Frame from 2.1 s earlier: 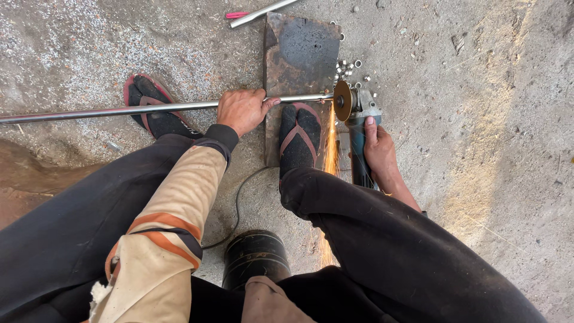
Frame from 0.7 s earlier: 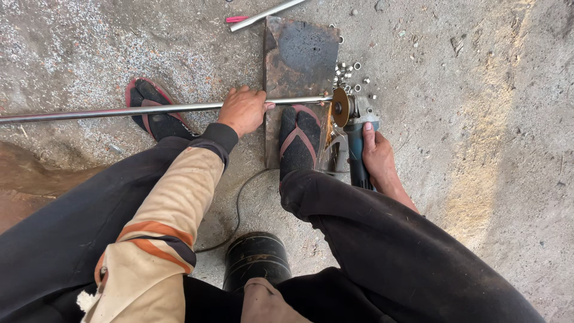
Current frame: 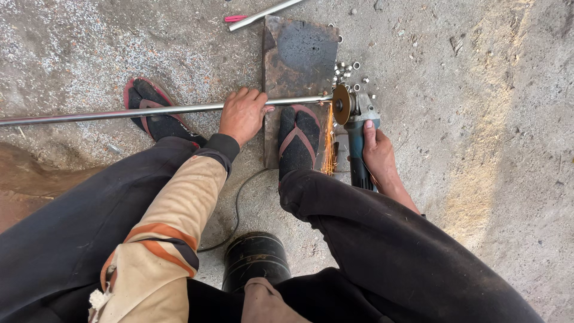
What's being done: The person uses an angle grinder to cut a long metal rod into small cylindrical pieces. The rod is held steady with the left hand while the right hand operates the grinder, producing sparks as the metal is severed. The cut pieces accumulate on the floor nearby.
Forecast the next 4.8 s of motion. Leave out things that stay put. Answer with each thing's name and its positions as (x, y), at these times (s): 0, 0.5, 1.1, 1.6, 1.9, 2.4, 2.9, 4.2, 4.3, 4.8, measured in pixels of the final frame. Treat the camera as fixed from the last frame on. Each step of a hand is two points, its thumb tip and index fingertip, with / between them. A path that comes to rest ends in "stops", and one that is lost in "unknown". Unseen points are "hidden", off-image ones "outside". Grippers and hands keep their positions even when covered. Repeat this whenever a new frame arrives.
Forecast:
left hand: (271, 108)/(263, 102) (273, 108)/(259, 103) (271, 106)/(262, 104) (272, 107)/(264, 104) (269, 108)/(264, 103) (265, 110)/(266, 101) (269, 110)/(267, 101) (271, 105)/(250, 107) stops

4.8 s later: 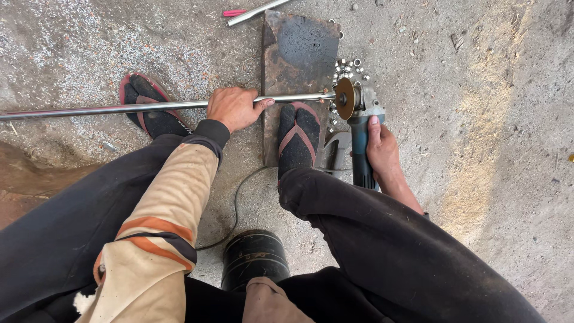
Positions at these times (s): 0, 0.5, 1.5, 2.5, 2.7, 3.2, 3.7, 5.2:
left hand: (273, 102)/(250, 106) (274, 102)/(251, 107) (274, 104)/(254, 102) (271, 105)/(256, 104) (272, 105)/(256, 102) stops

